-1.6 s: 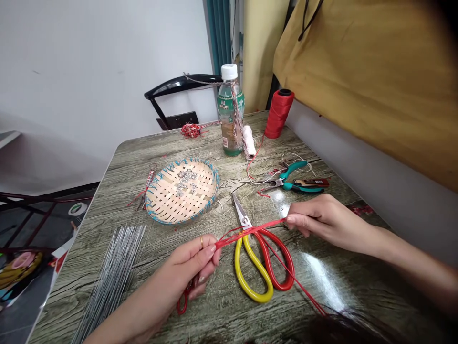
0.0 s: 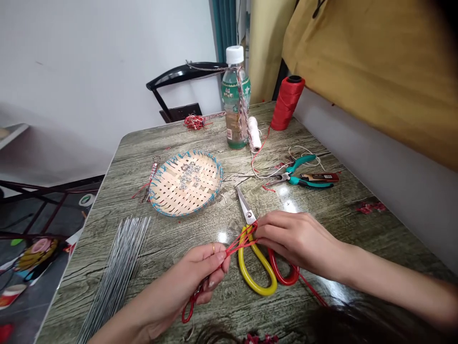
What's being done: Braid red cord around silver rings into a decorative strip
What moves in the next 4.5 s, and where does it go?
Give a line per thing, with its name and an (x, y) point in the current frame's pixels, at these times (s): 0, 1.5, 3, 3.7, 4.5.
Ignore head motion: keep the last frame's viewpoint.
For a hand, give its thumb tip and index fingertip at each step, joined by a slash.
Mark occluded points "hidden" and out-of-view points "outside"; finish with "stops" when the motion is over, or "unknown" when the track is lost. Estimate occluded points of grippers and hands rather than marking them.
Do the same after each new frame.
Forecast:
red braided cord strip with silver rings: (218, 261) (222, 262) (227, 274) (239, 282) (238, 283)
left hand: (231, 248)/(228, 270) (230, 250)/(232, 276) (237, 251)/(240, 277) (252, 264)/(270, 287) (253, 259)/(250, 293)
right hand: (263, 238)/(261, 242) (264, 246)/(256, 242) (246, 268)/(255, 292) (239, 251)/(234, 257) (260, 245)/(246, 252)

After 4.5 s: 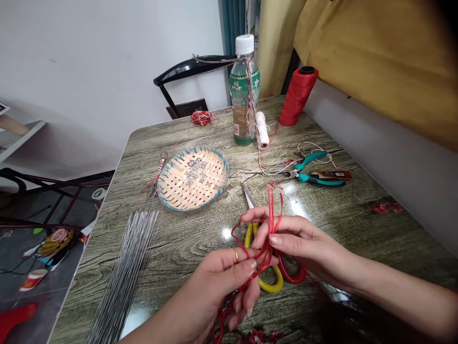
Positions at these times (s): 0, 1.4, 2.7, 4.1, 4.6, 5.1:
red braided cord strip with silver rings: (247, 279) (241, 269) (238, 258) (240, 257) (233, 265) (234, 268)
left hand: (262, 256)/(259, 290) (255, 247)/(265, 253) (251, 235)/(262, 253) (239, 264)/(260, 270) (230, 281)/(235, 289) (232, 282)/(240, 283)
right hand: (270, 243)/(256, 249) (273, 236)/(257, 244) (255, 233)/(255, 240) (255, 256)/(230, 251) (260, 297)/(237, 285) (267, 322)/(247, 312)

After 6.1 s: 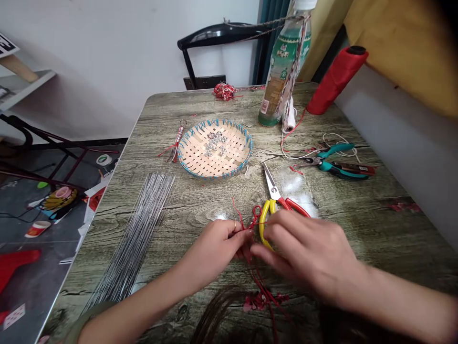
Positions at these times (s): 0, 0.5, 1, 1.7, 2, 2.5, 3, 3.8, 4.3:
red braided cord strip with silver rings: (248, 236) (250, 229) (249, 234) (244, 239) (247, 237) (244, 231) (243, 232) (243, 232) (247, 226)
left hand: (253, 230)/(251, 252) (255, 232)/(260, 251) (256, 232)/(253, 257) (241, 239)/(250, 240) (241, 243)/(253, 238) (237, 232)/(250, 226) (237, 228)/(239, 235) (235, 228)/(237, 236) (237, 232)/(236, 236)
right hand: (255, 252)/(264, 241) (259, 289)/(267, 292) (273, 239)/(270, 240) (252, 227)/(241, 229) (247, 226)/(236, 231) (253, 229)/(243, 231) (248, 230)/(243, 232) (248, 234)/(246, 231) (278, 232)/(280, 236)

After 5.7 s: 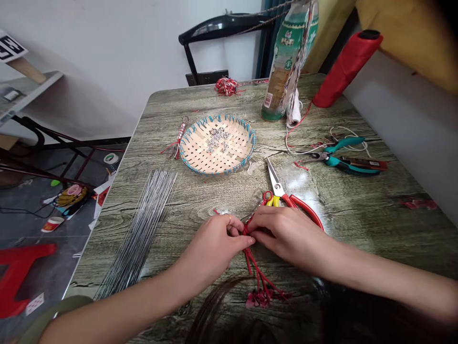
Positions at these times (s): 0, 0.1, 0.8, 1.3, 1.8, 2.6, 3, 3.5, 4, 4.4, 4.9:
red braided cord strip with silver rings: (248, 226) (249, 226) (251, 225) (255, 231) (252, 235) (242, 224) (244, 237) (280, 202) (279, 207) (278, 206) (281, 212)
left hand: (254, 238)/(250, 239) (254, 236)/(250, 235) (248, 234)/(253, 243) (247, 236)/(250, 257) (248, 226)/(247, 237) (232, 219)/(227, 229) (249, 252)/(258, 263) (219, 223)/(236, 207) (275, 227)/(280, 241) (270, 233)/(279, 236) (270, 234)/(276, 225)
right hand: (256, 233)/(251, 237) (255, 231)/(250, 238) (259, 231)/(251, 230) (261, 233)/(255, 232) (265, 247)/(260, 241) (262, 258)/(258, 270) (253, 219)/(277, 257) (276, 206)/(258, 200) (275, 200)/(281, 221) (276, 189)/(281, 215) (298, 177)/(291, 205)

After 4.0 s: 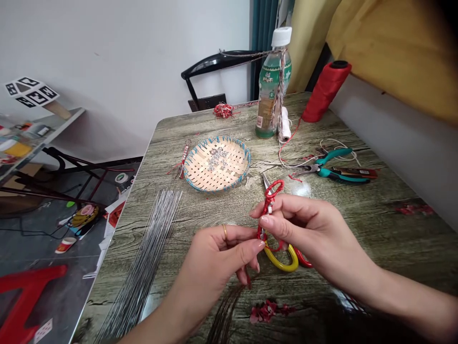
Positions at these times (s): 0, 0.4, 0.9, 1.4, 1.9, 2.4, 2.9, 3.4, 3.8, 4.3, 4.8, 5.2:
red braided cord strip with silver rings: (265, 222) (264, 221) (267, 226) (269, 218) (277, 234) (250, 218) (256, 218) (236, 209) (235, 203) (239, 202) (241, 206) (243, 208)
left hand: (264, 239)/(269, 251) (260, 245)/(267, 247) (260, 245)/(264, 238) (247, 234)/(258, 233) (264, 241)/(290, 247) (267, 231)/(260, 223) (253, 210)/(256, 225) (240, 205)/(235, 205) (245, 201)/(240, 200) (244, 198)/(238, 192) (248, 202)/(246, 201) (247, 202)/(249, 204)
right hand: (259, 217)/(266, 234) (260, 206)/(266, 229) (275, 197)/(274, 219) (288, 174)/(276, 200) (277, 174)/(266, 199) (283, 190)/(273, 199) (262, 256)/(267, 273) (282, 212)/(275, 217) (270, 230)/(263, 229) (271, 226)/(269, 239) (269, 226)/(266, 245) (269, 223)/(264, 242)

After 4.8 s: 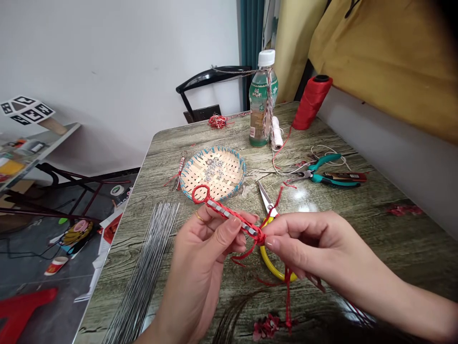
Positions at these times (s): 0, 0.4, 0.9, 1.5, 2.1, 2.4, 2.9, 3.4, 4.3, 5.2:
red braided cord strip with silver rings: (236, 220) (238, 221) (238, 223) (242, 231) (249, 246) (255, 272) (252, 276) (247, 259) (247, 246) (249, 248)
left hand: (242, 215)/(240, 215) (241, 215)/(243, 217) (246, 217)/(248, 223) (245, 226)/(243, 229) (254, 245)/(249, 243) (253, 258)/(254, 258) (263, 256)/(276, 267) (258, 234)/(263, 256) (249, 231)/(249, 263) (253, 229)/(258, 251)
right hand: (264, 239)/(261, 258) (263, 236)/(260, 255) (265, 220)/(264, 243) (279, 210)/(271, 221) (272, 218)/(269, 233) (265, 224)/(268, 241) (252, 230)/(261, 248) (271, 233)/(273, 240) (261, 222)/(264, 242) (260, 226)/(263, 238)

